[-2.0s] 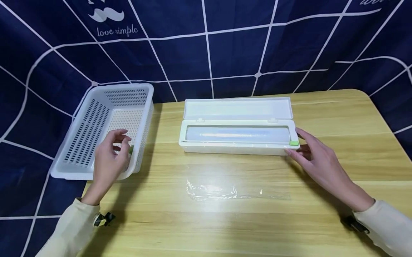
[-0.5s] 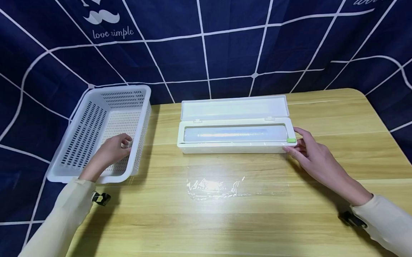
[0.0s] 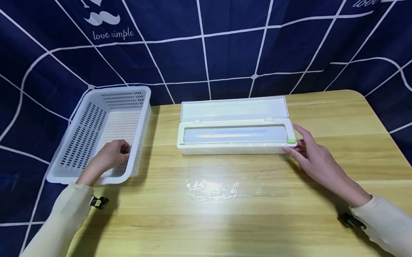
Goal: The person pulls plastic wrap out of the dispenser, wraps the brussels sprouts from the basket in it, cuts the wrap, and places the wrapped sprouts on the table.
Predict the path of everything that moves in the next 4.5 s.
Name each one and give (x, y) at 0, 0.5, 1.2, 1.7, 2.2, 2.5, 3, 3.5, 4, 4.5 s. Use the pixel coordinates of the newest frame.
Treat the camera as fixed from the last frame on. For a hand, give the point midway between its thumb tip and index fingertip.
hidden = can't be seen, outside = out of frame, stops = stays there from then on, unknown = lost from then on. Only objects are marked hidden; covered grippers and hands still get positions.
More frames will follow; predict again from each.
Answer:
green brussels sprout: (127, 148) (126, 145) (123, 136) (128, 133) (146, 141) (162, 148) (185, 163) (204, 170) (222, 178) (233, 185)
left hand: (135, 153) (132, 145) (128, 136) (134, 134) (152, 143) (167, 148) (191, 164) (210, 173) (228, 181) (239, 189)

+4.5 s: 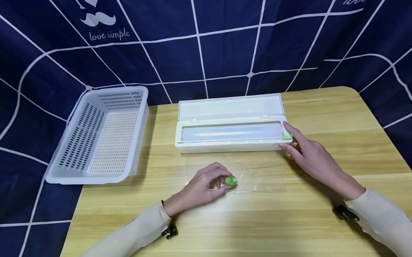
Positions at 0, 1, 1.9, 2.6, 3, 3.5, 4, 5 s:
left hand: (237, 185) (240, 187) (217, 194) (200, 199) (196, 198) (194, 198) (196, 199) (193, 193)
right hand: (291, 134) (291, 134) (297, 163) (290, 193) (288, 192) (289, 191) (290, 192) (290, 187)

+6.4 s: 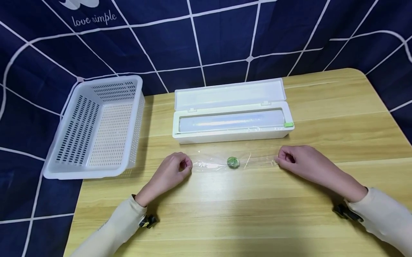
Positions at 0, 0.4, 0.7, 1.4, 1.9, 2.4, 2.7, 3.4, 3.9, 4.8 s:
green brussels sprout: (233, 163) (233, 163) (233, 163) (233, 164) (234, 162) (233, 160) (232, 159) (233, 156) stops
left hand: (194, 169) (198, 167) (221, 170) (237, 166) (238, 163) (237, 162) (238, 161) (237, 156) stops
right hand: (288, 161) (291, 160) (265, 166) (242, 166) (240, 163) (240, 160) (240, 156) (240, 156) (239, 154) (281, 136)

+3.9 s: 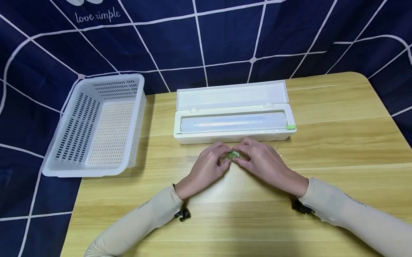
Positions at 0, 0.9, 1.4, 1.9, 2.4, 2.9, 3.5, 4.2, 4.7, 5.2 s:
clear plastic wrap sheet: (234, 156) (241, 153) (280, 155) stops
left hand: (238, 157) (239, 158) (245, 156) (250, 150) (252, 150) (257, 147) (272, 140) (284, 133) (294, 130) (299, 128)
right hand: (240, 156) (284, 138) (299, 132) (294, 128) stops

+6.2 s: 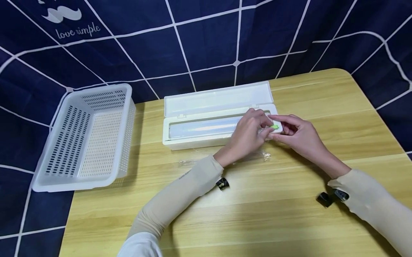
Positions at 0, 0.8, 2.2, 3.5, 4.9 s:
green slide cutter: (274, 127) (272, 128) (259, 129) (241, 131) (226, 132)
left hand: (281, 128) (278, 129) (264, 130) (246, 132) (230, 135)

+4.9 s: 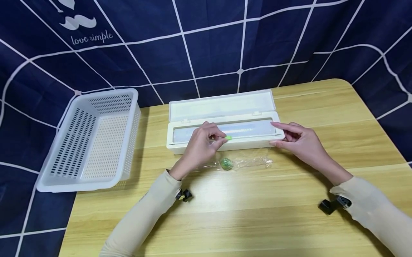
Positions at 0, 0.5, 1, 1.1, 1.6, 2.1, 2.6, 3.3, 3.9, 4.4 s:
green slide cutter: (229, 138) (225, 138) (220, 138) (219, 138) (211, 140) (206, 139) (204, 140) (201, 140) (198, 140) (196, 140)
left hand: (233, 140) (229, 140) (225, 140) (223, 140) (216, 142) (211, 142) (208, 142) (204, 142) (202, 143) (200, 143)

